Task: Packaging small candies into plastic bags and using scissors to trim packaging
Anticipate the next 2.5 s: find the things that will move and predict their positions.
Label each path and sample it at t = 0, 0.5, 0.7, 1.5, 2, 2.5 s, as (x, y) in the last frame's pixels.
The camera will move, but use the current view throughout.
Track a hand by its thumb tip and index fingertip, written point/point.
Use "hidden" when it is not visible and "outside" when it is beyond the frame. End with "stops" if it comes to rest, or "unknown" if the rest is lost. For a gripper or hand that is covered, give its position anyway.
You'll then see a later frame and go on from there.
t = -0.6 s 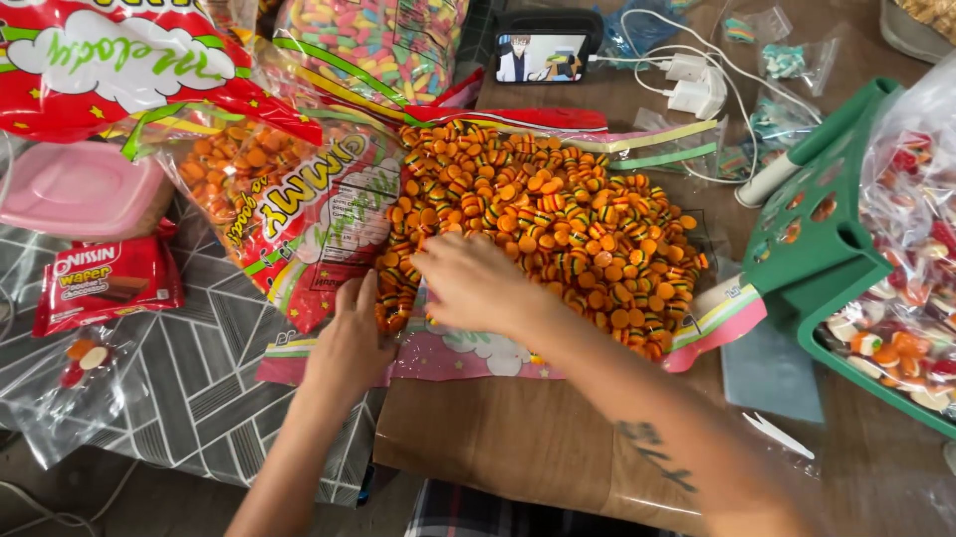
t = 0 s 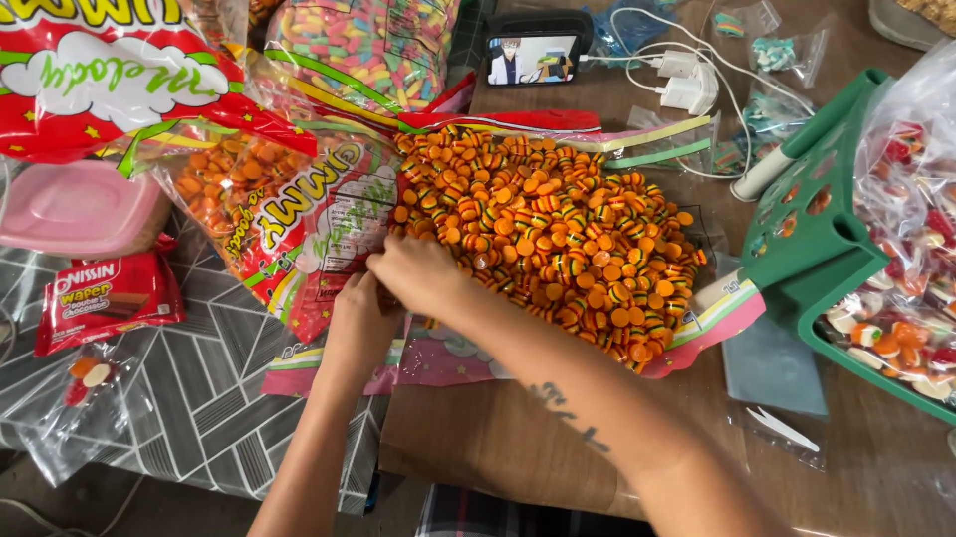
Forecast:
left hand: (397, 307)/(383, 283) (496, 366)/(478, 281) (473, 348)/(457, 270) (392, 303)/(380, 256) (420, 270)/(398, 240) (537, 291)/(519, 227)
right hand: (398, 274)/(382, 271) (515, 294)/(477, 270) (518, 289)/(493, 268) (414, 265)/(394, 229) (435, 273)/(416, 233) (549, 230)/(527, 211)

